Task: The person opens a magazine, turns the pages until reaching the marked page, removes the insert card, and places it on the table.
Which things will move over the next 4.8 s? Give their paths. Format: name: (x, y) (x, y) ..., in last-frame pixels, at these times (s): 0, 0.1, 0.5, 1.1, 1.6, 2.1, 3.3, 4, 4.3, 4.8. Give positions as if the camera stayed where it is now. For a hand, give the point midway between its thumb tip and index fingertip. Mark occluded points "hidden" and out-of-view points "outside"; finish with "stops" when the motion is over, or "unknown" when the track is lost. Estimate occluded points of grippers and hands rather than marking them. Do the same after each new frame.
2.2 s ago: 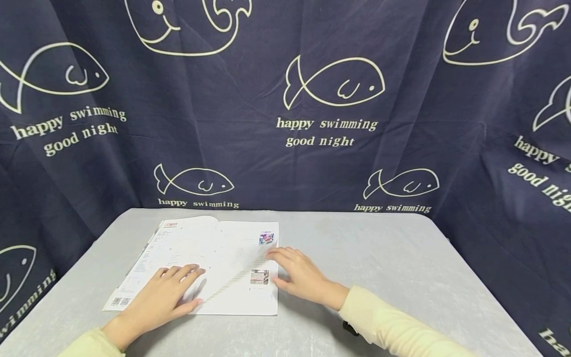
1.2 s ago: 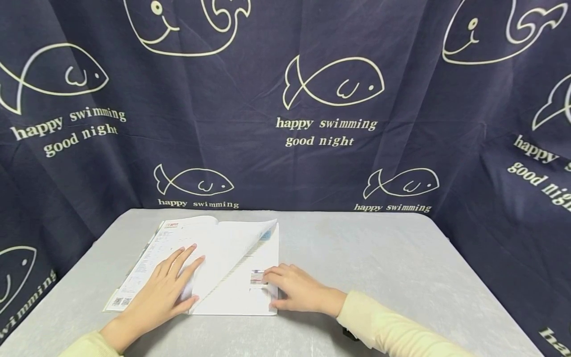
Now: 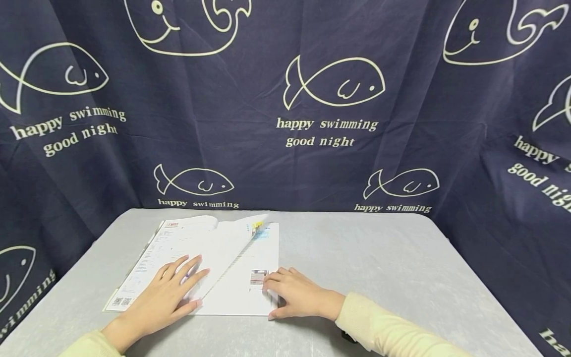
left hand: (209, 288) (208, 287) (207, 285) (204, 288) (202, 290) (204, 292) (211, 300) (212, 300) (211, 297) (210, 294)
right hand: (271, 307) (271, 307) (271, 307) (274, 304) (276, 304) (277, 303) (270, 283) (269, 279) (269, 280) (272, 270)

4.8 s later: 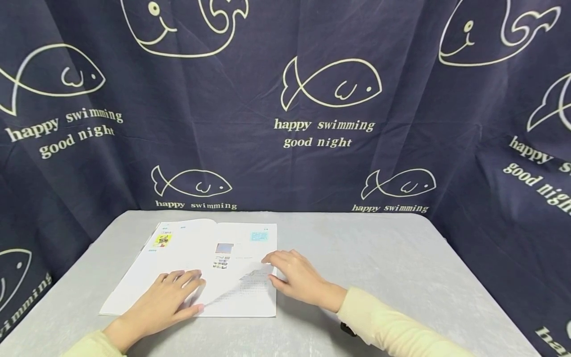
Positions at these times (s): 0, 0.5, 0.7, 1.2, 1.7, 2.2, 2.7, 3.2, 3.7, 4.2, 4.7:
left hand: (208, 296) (207, 290) (206, 287) (200, 279) (202, 280) (206, 284) (206, 287) (206, 288) (206, 287) (203, 289) (202, 292)
right hand: (270, 271) (270, 271) (269, 277) (270, 294) (270, 303) (269, 309) (270, 309) (270, 308) (271, 306) (273, 305) (274, 302)

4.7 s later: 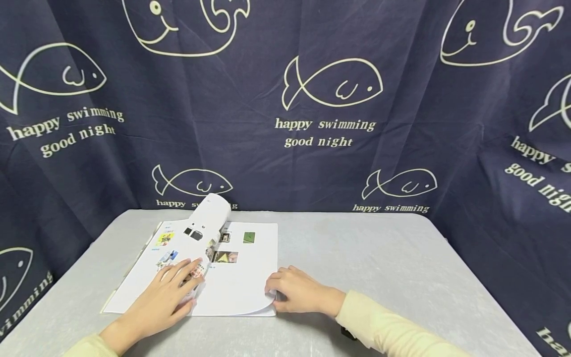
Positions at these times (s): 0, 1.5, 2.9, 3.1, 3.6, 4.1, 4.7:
right hand: (275, 302) (271, 288) (269, 281) (270, 279) (270, 270) (271, 275) (270, 292)

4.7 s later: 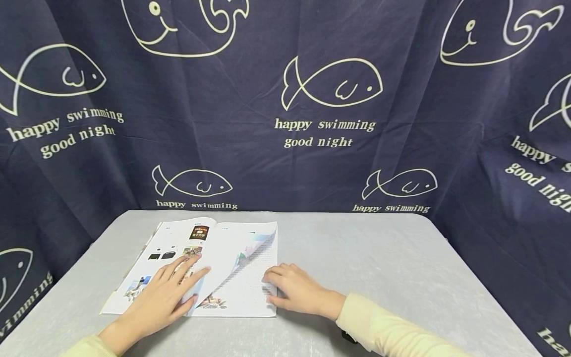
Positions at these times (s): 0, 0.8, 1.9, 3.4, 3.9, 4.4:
left hand: (207, 284) (210, 289) (206, 288) (202, 291) (201, 295) (207, 300)
right hand: (270, 292) (271, 309) (273, 311) (275, 303) (274, 298) (272, 291)

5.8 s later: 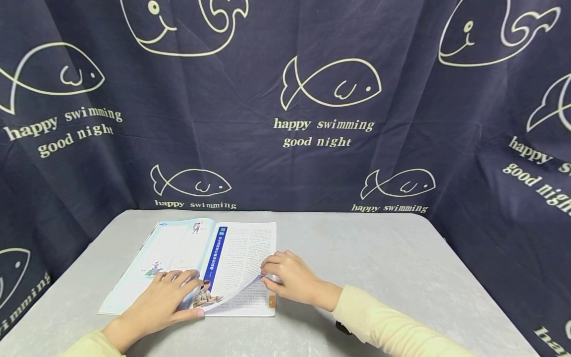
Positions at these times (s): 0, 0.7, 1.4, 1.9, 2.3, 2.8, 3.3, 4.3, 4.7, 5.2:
left hand: (209, 300) (207, 300) (205, 294) (203, 288) (201, 280) (203, 282) (205, 287) stops
right hand: (266, 280) (266, 279) (267, 267) (267, 279) (267, 289) (268, 298) (267, 305) (269, 308) stops

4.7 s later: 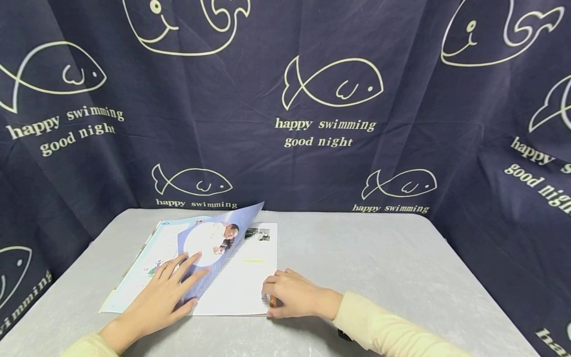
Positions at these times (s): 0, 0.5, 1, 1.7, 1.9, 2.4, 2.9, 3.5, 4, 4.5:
left hand: (206, 286) (205, 287) (203, 289) (204, 291) (204, 291) (203, 293) (204, 296) (208, 301) stops
right hand: (271, 309) (272, 310) (274, 312) (277, 306) (278, 304) (277, 303) (275, 297) (274, 293) (271, 289) (268, 284)

